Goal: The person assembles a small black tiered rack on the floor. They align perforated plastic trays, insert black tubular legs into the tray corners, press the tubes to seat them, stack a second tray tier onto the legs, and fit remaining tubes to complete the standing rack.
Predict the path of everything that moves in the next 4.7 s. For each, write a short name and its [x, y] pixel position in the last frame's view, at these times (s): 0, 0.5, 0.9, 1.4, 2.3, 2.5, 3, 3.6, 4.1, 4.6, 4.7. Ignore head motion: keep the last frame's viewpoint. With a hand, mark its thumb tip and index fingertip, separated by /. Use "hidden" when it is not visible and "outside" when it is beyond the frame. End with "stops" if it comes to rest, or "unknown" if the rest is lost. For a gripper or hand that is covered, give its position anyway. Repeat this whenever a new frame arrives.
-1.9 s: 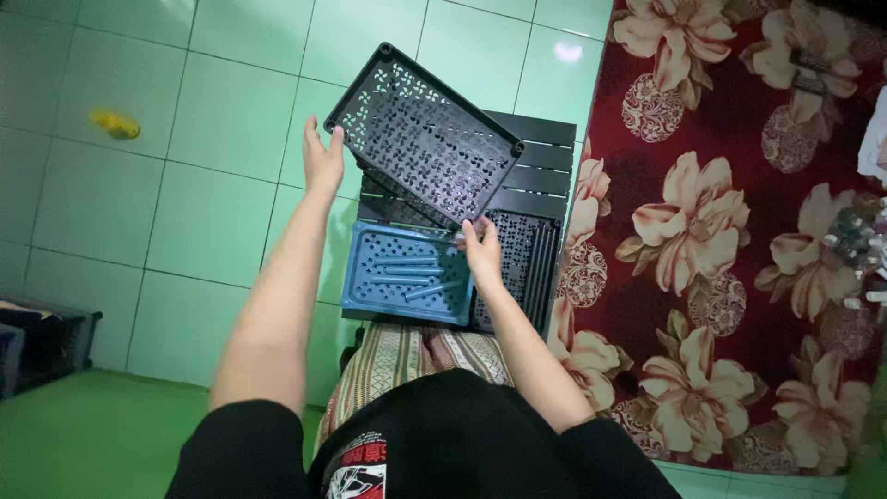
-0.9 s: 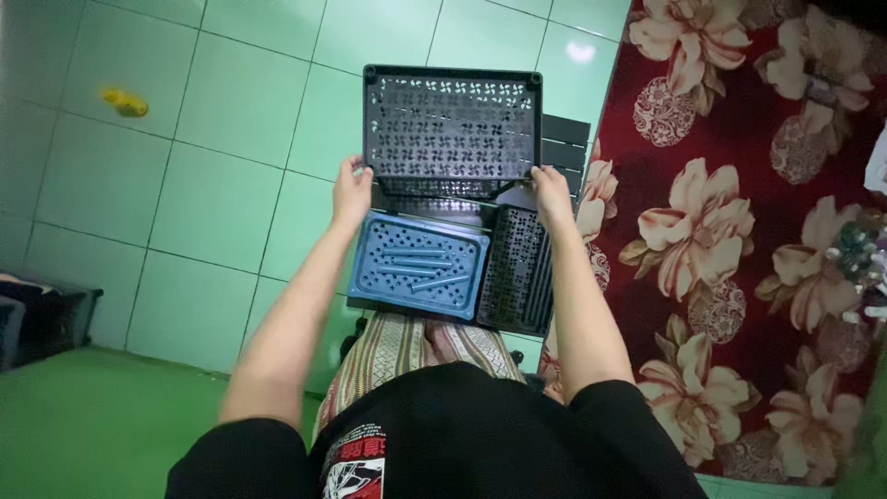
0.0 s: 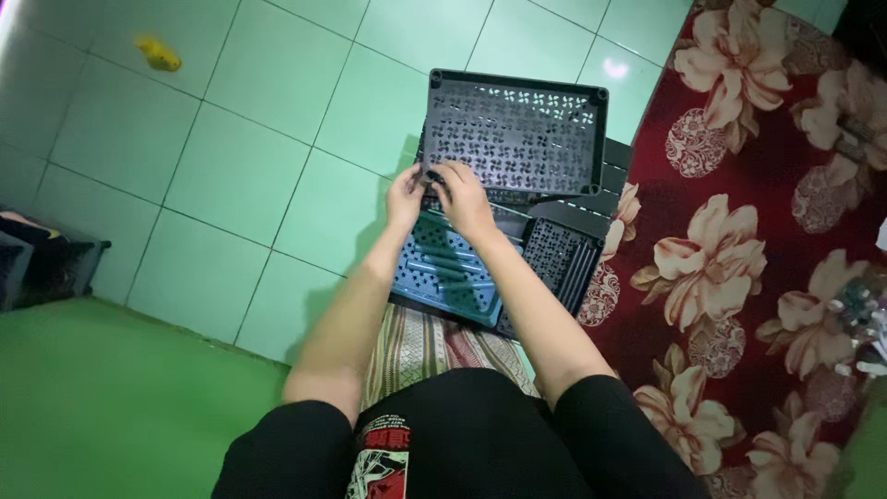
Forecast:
black perforated tray rack: [514, 134] [513, 131] [511, 133] [513, 132] [514, 130] [508, 126] [498, 120] stops
left hand: [425, 179]/[422, 162] [429, 180]/[426, 166] [426, 180]/[426, 166] [427, 181]/[424, 165] [426, 163]/[419, 141] [460, 176]/[461, 153] [464, 175]/[460, 170] stops
right hand: [435, 186]/[435, 167] [435, 178]/[433, 168] [437, 179]/[434, 170] [438, 182]/[434, 171] [490, 190]/[495, 174] [559, 205]/[574, 196] [556, 183]/[561, 181] [557, 181]/[563, 178] [557, 184]/[563, 178] [578, 178]/[562, 176] [574, 173]/[558, 176]

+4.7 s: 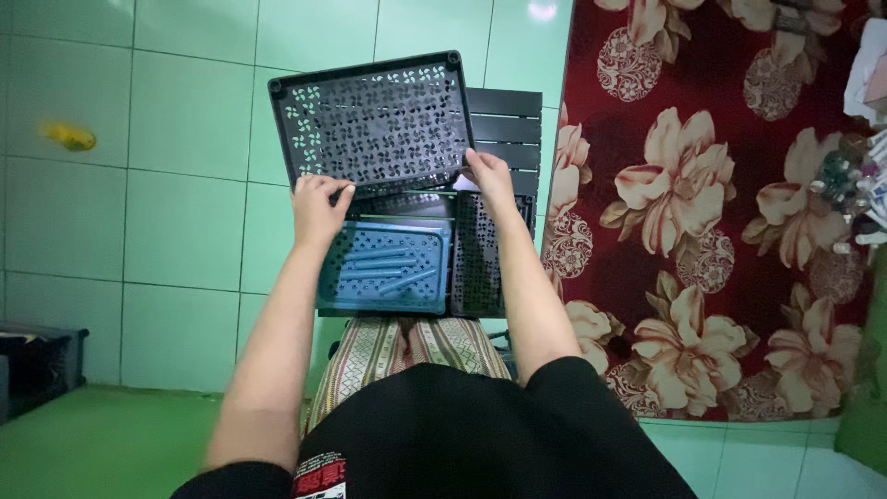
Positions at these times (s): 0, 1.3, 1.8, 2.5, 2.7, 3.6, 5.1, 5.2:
black perforated tray rack: [374, 123] [383, 133] [379, 137] [377, 127] [370, 116] [399, 126] [386, 118] [388, 117]
left hand: [352, 189]/[349, 186] [315, 170]/[304, 174] [311, 183]/[311, 188] [311, 170]/[313, 174] [312, 166]/[319, 171] [306, 140]/[307, 132] [424, 203]/[415, 199] [425, 202]/[417, 198]
right hand: [475, 151]/[463, 158] [467, 155]/[465, 163] [464, 162]/[466, 171] [459, 143]/[460, 152] [456, 120]/[463, 118] [371, 222]/[366, 219] [460, 180]/[439, 185] [440, 196]/[427, 199]

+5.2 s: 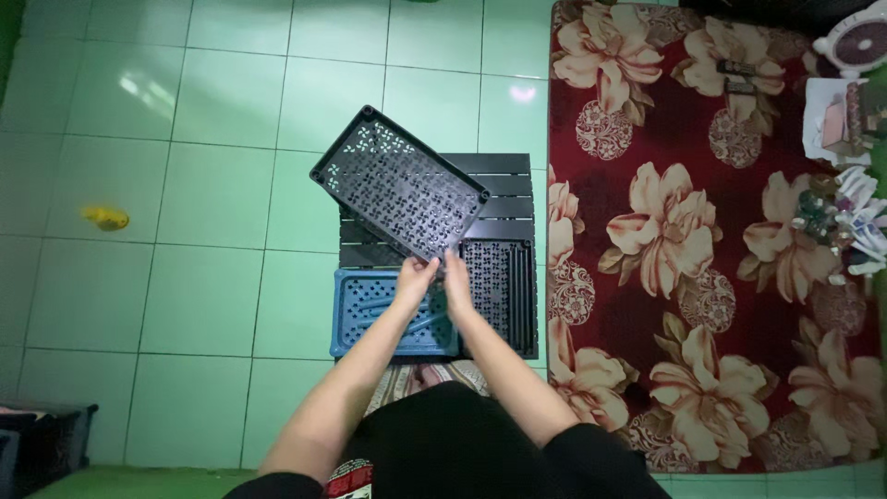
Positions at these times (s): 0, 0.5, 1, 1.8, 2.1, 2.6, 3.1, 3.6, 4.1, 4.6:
black perforated tray rack: [401, 186] [408, 185] [404, 194] [385, 192] [384, 193] [384, 190] [380, 176] [373, 170] [377, 164] [376, 175]
left hand: [437, 256]/[429, 254] [358, 215]/[332, 216] [320, 184]/[316, 179] [330, 244]/[336, 250] [332, 248]/[333, 255] [335, 244]/[334, 252] [333, 208]/[298, 181] [334, 186]/[298, 161] [348, 188]/[303, 159] [343, 191]/[302, 163]
right hand: [451, 250]/[439, 254] [443, 256]/[439, 257] [446, 267]/[441, 262] [471, 196]/[463, 207] [472, 203]/[468, 210] [470, 198]/[466, 208] [456, 158]/[467, 136] [424, 159]/[434, 121] stops

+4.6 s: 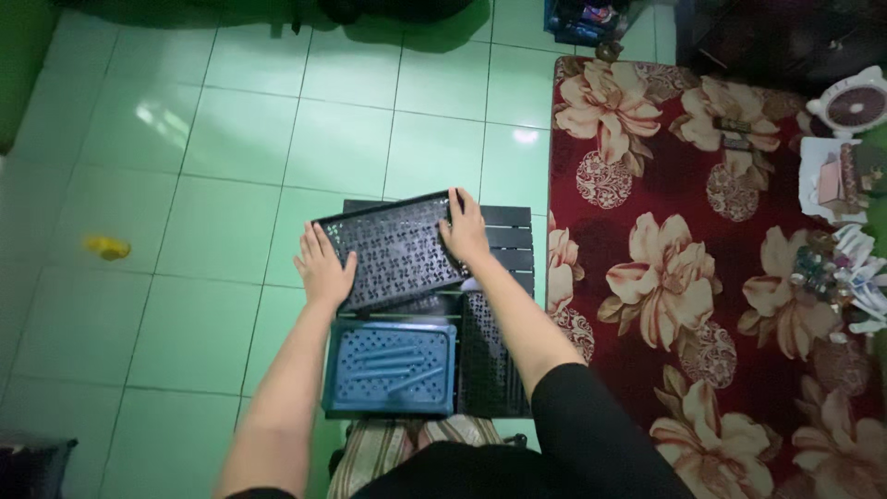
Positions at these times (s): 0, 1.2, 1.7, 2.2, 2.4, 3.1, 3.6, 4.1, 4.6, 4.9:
black plastic tube: hidden hidden hidden [514, 336] [514, 336] [519, 342] [513, 341] [513, 344] [557, 298] [444, 248]
left hand: [355, 254]/[313, 225] [329, 296]/[334, 299] [336, 299]/[302, 286] [369, 339]/[343, 295] [366, 333]/[343, 291] [362, 332]/[348, 295] [365, 327]/[350, 294] [368, 329]/[351, 297] [368, 329]/[352, 298] [377, 311]/[359, 283]
right hand: [442, 224]/[455, 189] [476, 260]/[472, 260] [504, 259]/[495, 261] [493, 374]/[506, 365] [491, 376]/[504, 366] [505, 388]/[502, 374] [505, 395]/[501, 369] [505, 387]/[503, 363] [528, 333]/[556, 309] [447, 306]/[455, 268]

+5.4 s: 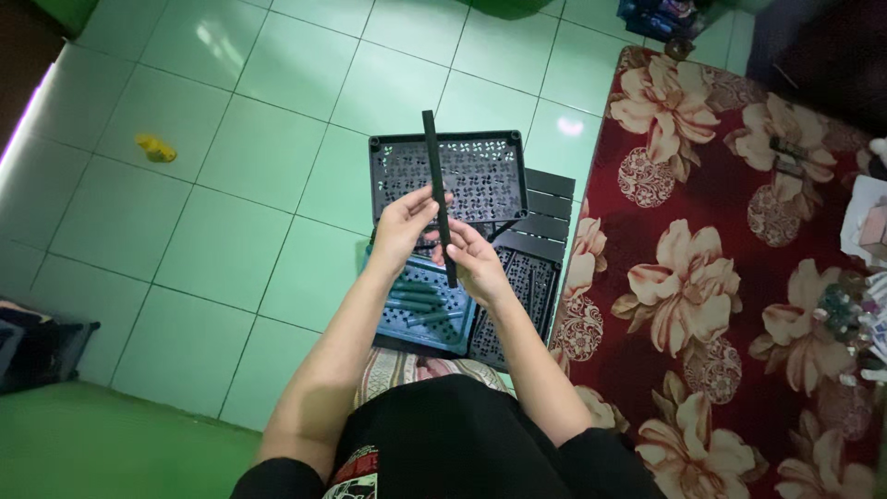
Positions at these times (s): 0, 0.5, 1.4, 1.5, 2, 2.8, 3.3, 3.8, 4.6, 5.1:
black plastic tube: [439, 198] [434, 186] [424, 209] [428, 208] [457, 214] [473, 213] [494, 185] [480, 172] [592, 168] [576, 123]
left hand: [435, 205]/[439, 184] [444, 205]/[449, 190] [374, 191]/[371, 180] [378, 196]/[372, 181] [396, 201]/[402, 195] [393, 212]/[393, 206] [433, 245]/[431, 227] [441, 250]/[446, 235] [443, 257]/[429, 210] [437, 268]/[432, 222]
right hand: [448, 247]/[441, 220] [453, 240]/[449, 224] [491, 234]/[498, 222] [505, 227]/[506, 216] [506, 218]/[495, 211] [498, 214]/[490, 202] [469, 207]/[467, 186] [460, 214]/[453, 189] [529, 178]/[538, 174] [532, 133]/[539, 131]

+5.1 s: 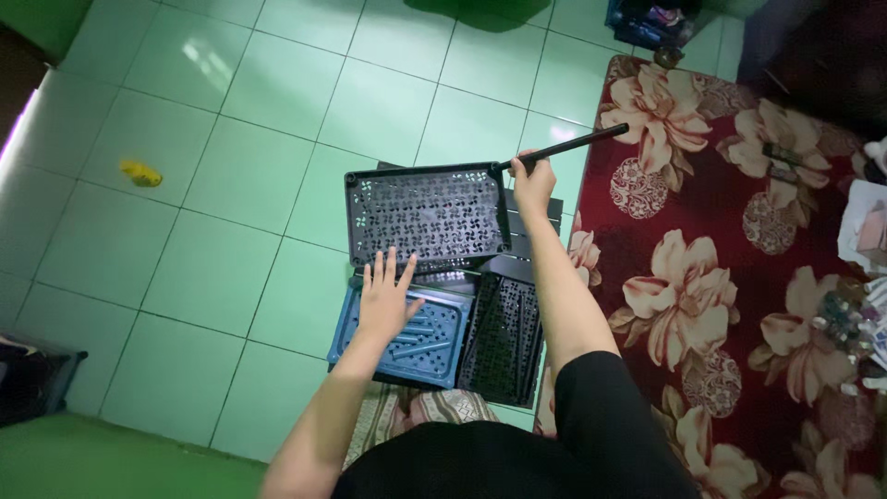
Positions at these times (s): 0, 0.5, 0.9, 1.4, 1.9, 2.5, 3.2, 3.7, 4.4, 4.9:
black plastic tube: [560, 148] [524, 129] [519, 137] [518, 141] [517, 141] [516, 140] [515, 142] [514, 138] [509, 131] [509, 131]
black plastic tube: hidden hidden hidden hidden hidden hidden hidden hidden [539, 322] [550, 264]
right hand: [515, 160]/[522, 157] [503, 157]/[507, 149] [498, 160]/[503, 154] [494, 164]/[500, 163] [496, 165]/[498, 163] [491, 163]/[496, 161] [492, 165]/[495, 164] [488, 163]/[493, 161] [515, 345]/[527, 332] [548, 255]/[549, 256]

